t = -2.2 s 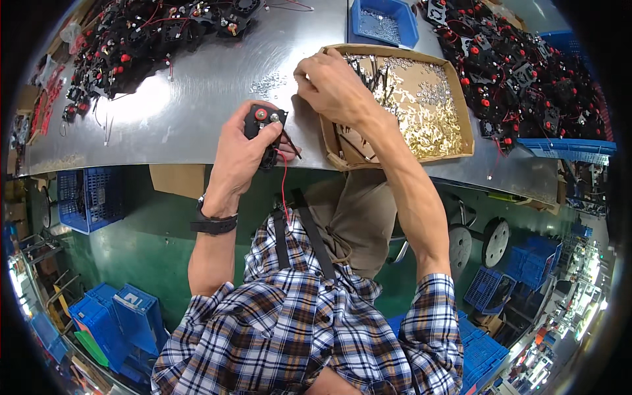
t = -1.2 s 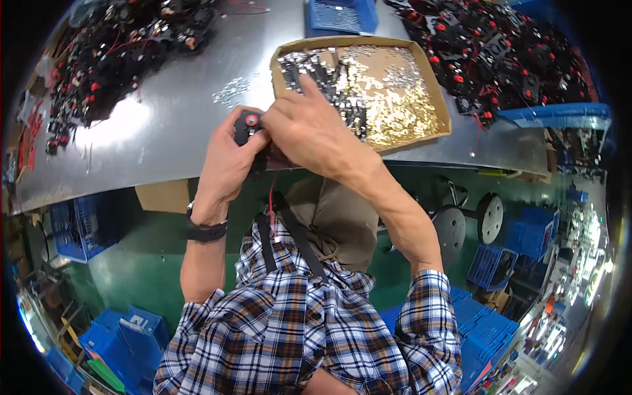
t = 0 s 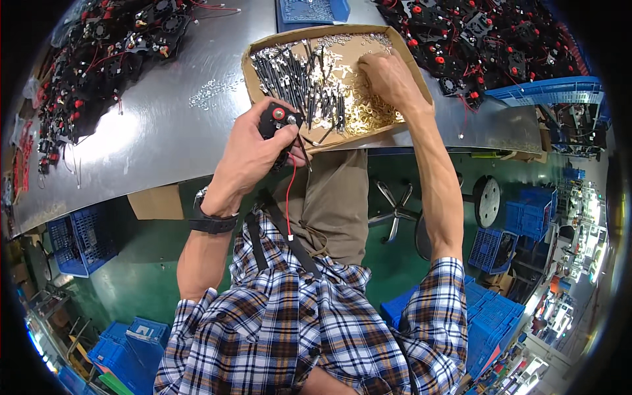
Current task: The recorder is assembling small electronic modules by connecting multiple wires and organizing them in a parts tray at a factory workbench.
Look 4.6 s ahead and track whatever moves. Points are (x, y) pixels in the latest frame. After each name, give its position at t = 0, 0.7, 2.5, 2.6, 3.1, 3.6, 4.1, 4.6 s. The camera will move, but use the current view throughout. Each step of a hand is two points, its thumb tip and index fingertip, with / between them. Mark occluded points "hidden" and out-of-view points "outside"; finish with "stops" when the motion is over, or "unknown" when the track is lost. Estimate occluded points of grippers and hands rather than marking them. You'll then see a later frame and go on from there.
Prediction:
left hand: (296, 125)/(295, 118) (295, 126)/(296, 118) (296, 134)/(297, 123) (294, 134)/(295, 123) (295, 128)/(296, 119) (297, 129)/(299, 118) (298, 126)/(298, 119) (284, 127)/(286, 99)
right hand: (367, 67)/(370, 69) (300, 115)/(298, 114) (302, 142)/(316, 133) (306, 141)/(317, 130) (346, 68)/(347, 67) (344, 70)/(348, 71) (346, 69)/(354, 69) (289, 118)/(292, 124)

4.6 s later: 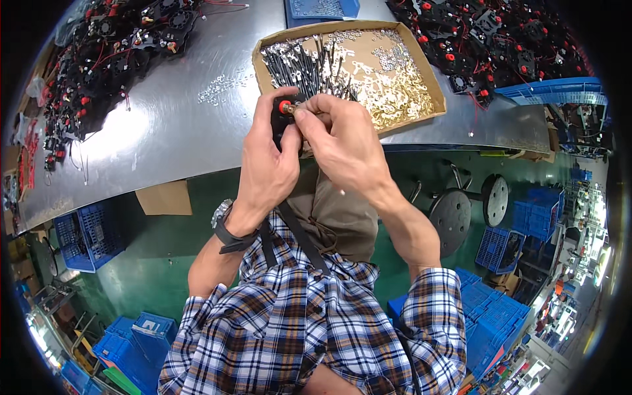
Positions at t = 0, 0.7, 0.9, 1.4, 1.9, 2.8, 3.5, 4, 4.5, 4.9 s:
black module with red terminal and wires: (285, 120) (222, 171) (240, 163) (305, 128) (305, 127) (306, 123) stops
brass ring lug: (292, 109) (212, 160) (232, 150) (305, 113) (304, 114) (312, 112) stops
left hand: (294, 123)/(296, 95) (220, 158)/(224, 134) (236, 151)/(246, 131) (311, 117)/(321, 104) (314, 119)/(322, 112) (313, 117)/(314, 107) (313, 117)/(312, 109) (314, 118)/(313, 109) stops
right hand: (299, 113)/(302, 120) (316, 74)/(314, 68) (378, 51)/(376, 48) (353, 41)/(359, 46) (331, 72)/(332, 72) (318, 108)/(317, 101) (317, 102)/(320, 107) (317, 111)/(318, 105) (318, 106)/(319, 102) (318, 107)/(323, 109)

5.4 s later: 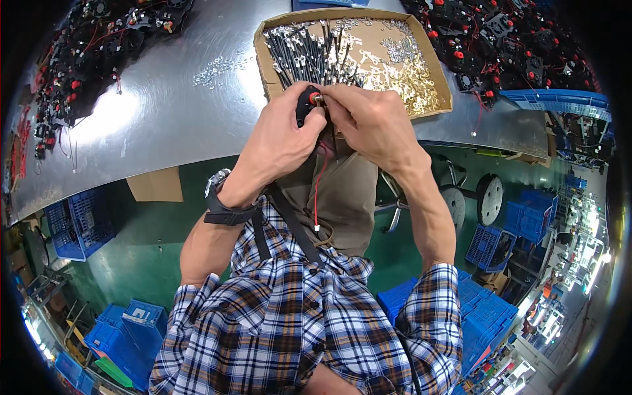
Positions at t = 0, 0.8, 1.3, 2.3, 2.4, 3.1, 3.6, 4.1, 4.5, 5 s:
black module with red terminal and wires: (309, 110) (310, 111) (312, 111) (310, 111) (311, 110) (312, 115) (308, 109) (221, 42) (153, 24) hidden
left hand: (320, 109)/(320, 99) (321, 108)/(322, 100) (324, 108)/(323, 100) (321, 112)/(323, 104) (321, 110)/(323, 103) (321, 116)/(324, 101) (321, 111)/(323, 99) (211, 27)/(209, 13) (138, 40)/(117, 35) (107, 110)/(104, 104)
right hand: (332, 102)/(325, 89) (328, 103)/(325, 95) (327, 93)/(332, 105) (329, 109)/(329, 97) (328, 109)/(334, 100) (320, 105)/(329, 102) (325, 118)/(326, 93) (409, 123)/(404, 110) (410, 122)/(410, 115) (447, 74)/(467, 56)

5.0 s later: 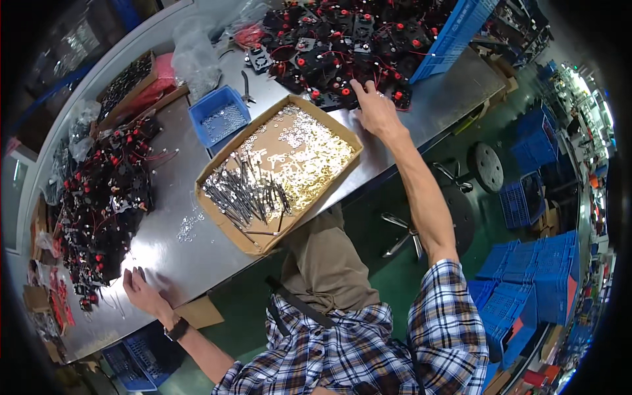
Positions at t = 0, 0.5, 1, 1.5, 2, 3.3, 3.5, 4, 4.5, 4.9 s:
black module with red terminal and wires: (373, 93) (371, 94) (283, 236) (247, 262) (253, 247) (219, 280) (214, 286) (255, 248) (258, 246) (260, 245)
brass ring lug: hidden hidden hidden hidden hidden (213, 274) (209, 281) (251, 240) (254, 237) (256, 235)
left hand: (132, 272)/(128, 268) (142, 271)/(138, 264) (263, 229)/(262, 192) (252, 259)/(256, 243) (257, 242)/(248, 219) (218, 274)/(212, 256) (213, 280)/(208, 263) (255, 243)/(258, 220) unknown
right hand: (353, 111)/(356, 80) (353, 94)/(360, 72) (297, 254)/(263, 223) (296, 163)/(291, 153) (282, 158)/(285, 159) (226, 235)/(219, 231) (219, 243)/(214, 241) (293, 125)/(291, 125) (294, 126)/(292, 125) (291, 131)/(296, 128)

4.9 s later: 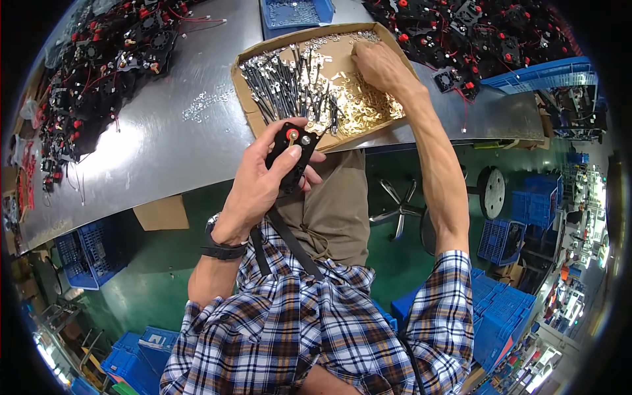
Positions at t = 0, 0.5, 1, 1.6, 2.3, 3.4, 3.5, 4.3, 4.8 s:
right hand: (357, 57)/(363, 57) (300, 127)/(306, 126) (304, 130)/(299, 118) (301, 136)/(299, 131) (304, 133)/(301, 128) (307, 137)/(305, 132) (308, 136)/(306, 132) (305, 133)/(308, 129) (306, 129)/(306, 129)

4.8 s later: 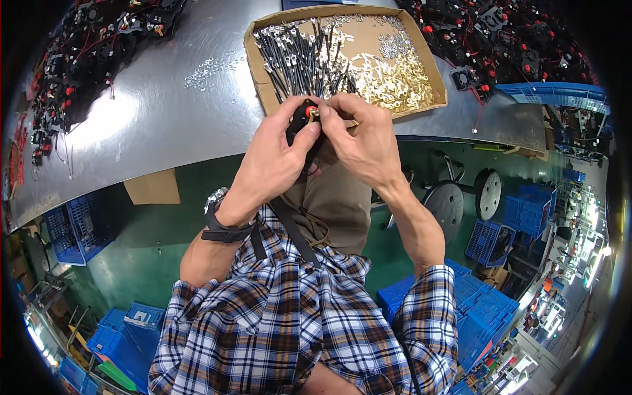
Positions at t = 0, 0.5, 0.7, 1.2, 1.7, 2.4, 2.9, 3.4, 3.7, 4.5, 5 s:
black module with red terminal and wires: (304, 129) (302, 128) (303, 128) (304, 128) (304, 128) (308, 129) (295, 122) (299, 123) (268, 132) (216, 146) (214, 149)
brass ring lug: (312, 117) (311, 116) (312, 115) (312, 115) (311, 115) (309, 115) (292, 107) (298, 110) (264, 122) (209, 136) (208, 138)
short black wire with ring terminals: hidden hidden hidden hidden hidden hidden (336, 117) (323, 120) (303, 115) (239, 156) (239, 160)
left hand: (318, 123)/(321, 109) (314, 124)/(315, 104) (316, 121)/(318, 106) (318, 122)/(320, 108) (316, 124)/(317, 106) (316, 124)/(321, 108) (305, 112)/(308, 94) (312, 120)/(309, 98) (286, 129)/(277, 107) (225, 137)/(221, 122) (224, 138)/(217, 123)
right hand: (323, 108)/(322, 109) (323, 117)/(316, 102) (323, 117)/(319, 105) (323, 109)/(323, 105) (322, 114)/(318, 106) (341, 91)/(348, 84) (349, 110)/(356, 107) (331, 136)/(340, 133) (318, 140)/(316, 130) (247, 104)/(251, 103) (240, 109)/(247, 109)

